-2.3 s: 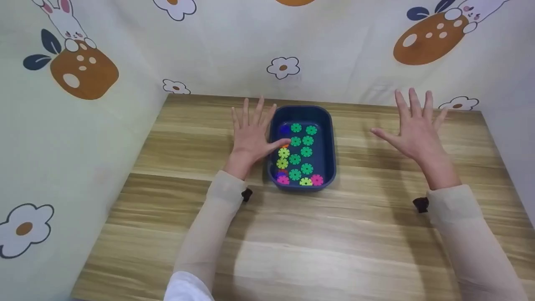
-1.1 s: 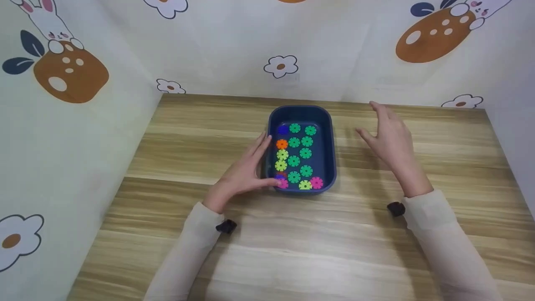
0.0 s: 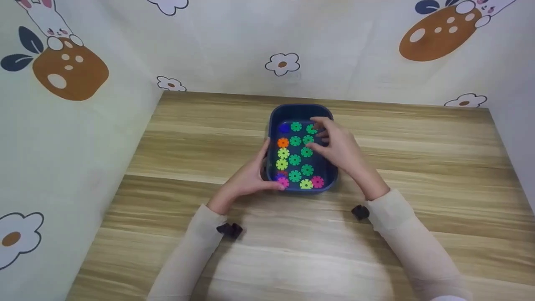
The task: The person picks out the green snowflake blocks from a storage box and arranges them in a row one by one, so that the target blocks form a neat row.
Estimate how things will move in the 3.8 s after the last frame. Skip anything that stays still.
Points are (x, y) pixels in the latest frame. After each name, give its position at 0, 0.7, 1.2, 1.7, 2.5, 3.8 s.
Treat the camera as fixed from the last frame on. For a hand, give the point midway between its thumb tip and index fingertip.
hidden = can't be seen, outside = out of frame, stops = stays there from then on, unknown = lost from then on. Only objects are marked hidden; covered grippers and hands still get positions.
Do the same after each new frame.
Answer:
green snowflake block: (295, 176) (295, 176) (293, 178) (292, 181) (291, 172) (315, 137)
right hand: (305, 134) (288, 177) (290, 180) (288, 178) (286, 169) (313, 134)

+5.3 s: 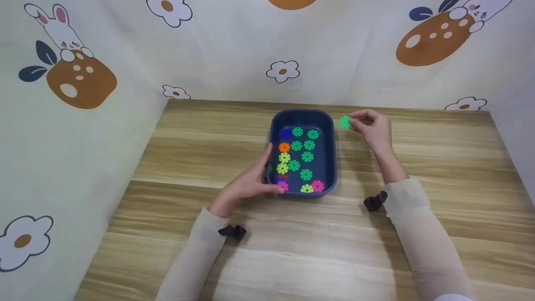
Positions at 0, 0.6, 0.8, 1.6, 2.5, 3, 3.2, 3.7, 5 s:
green snowflake block: (345, 122) (350, 125) (352, 127) (352, 136) stops
right hand: (347, 121) (354, 125) (355, 126) (355, 134) (356, 132) (355, 129) (353, 127) (347, 122) (315, 127)

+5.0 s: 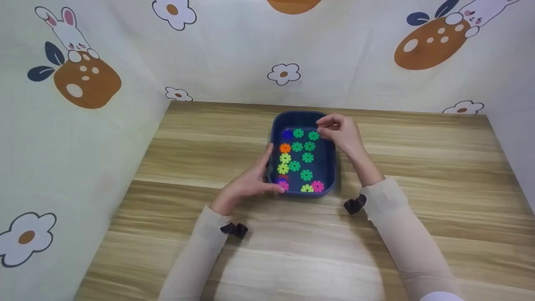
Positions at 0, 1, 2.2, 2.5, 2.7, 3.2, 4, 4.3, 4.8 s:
green snowflake block: (294, 166) (294, 166) (290, 170) (289, 170) (289, 169) (288, 162) (302, 140) (312, 135) (328, 127)
right hand: (315, 129) (288, 153) (289, 170) (287, 169) (286, 167) (287, 160) (302, 139) (312, 133) (329, 126)

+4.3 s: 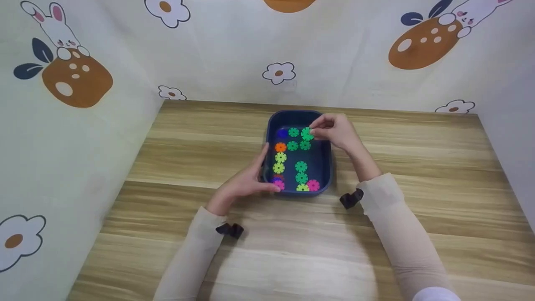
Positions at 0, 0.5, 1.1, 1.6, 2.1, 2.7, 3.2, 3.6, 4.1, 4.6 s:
green snowflake block: (308, 134) (323, 126) (337, 125) (347, 127) (354, 128) (358, 133) (358, 137) stops
right hand: (308, 132) (324, 125) (339, 124) (349, 127) (356, 131) (360, 134) (361, 138) (362, 138) (359, 132) (348, 129)

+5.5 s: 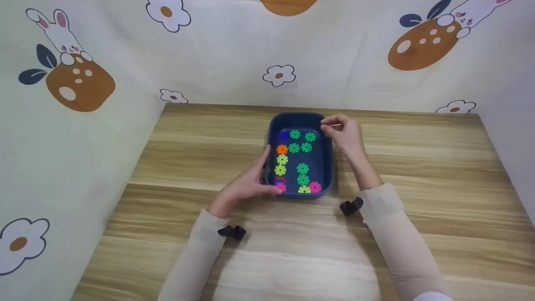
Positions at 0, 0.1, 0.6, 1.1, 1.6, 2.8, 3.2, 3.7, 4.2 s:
green snowflake block: (294, 148) (294, 148) (294, 148) (294, 148) (292, 154) (286, 155) (286, 152) (286, 147) (295, 136)
right hand: (319, 126) (314, 128) (295, 135) (289, 140) (287, 157) (284, 154) (283, 150) (284, 146) (293, 135)

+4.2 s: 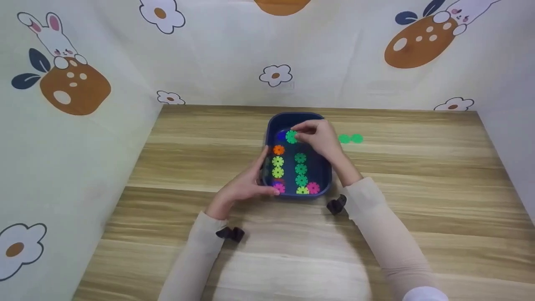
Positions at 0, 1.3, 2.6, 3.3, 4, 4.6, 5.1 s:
green snowflake block: (292, 136) (336, 117) (368, 125) (369, 133) (370, 138) stops
right hand: (291, 135) (337, 116) (370, 124) (371, 133) (372, 137) (374, 133) (367, 128)

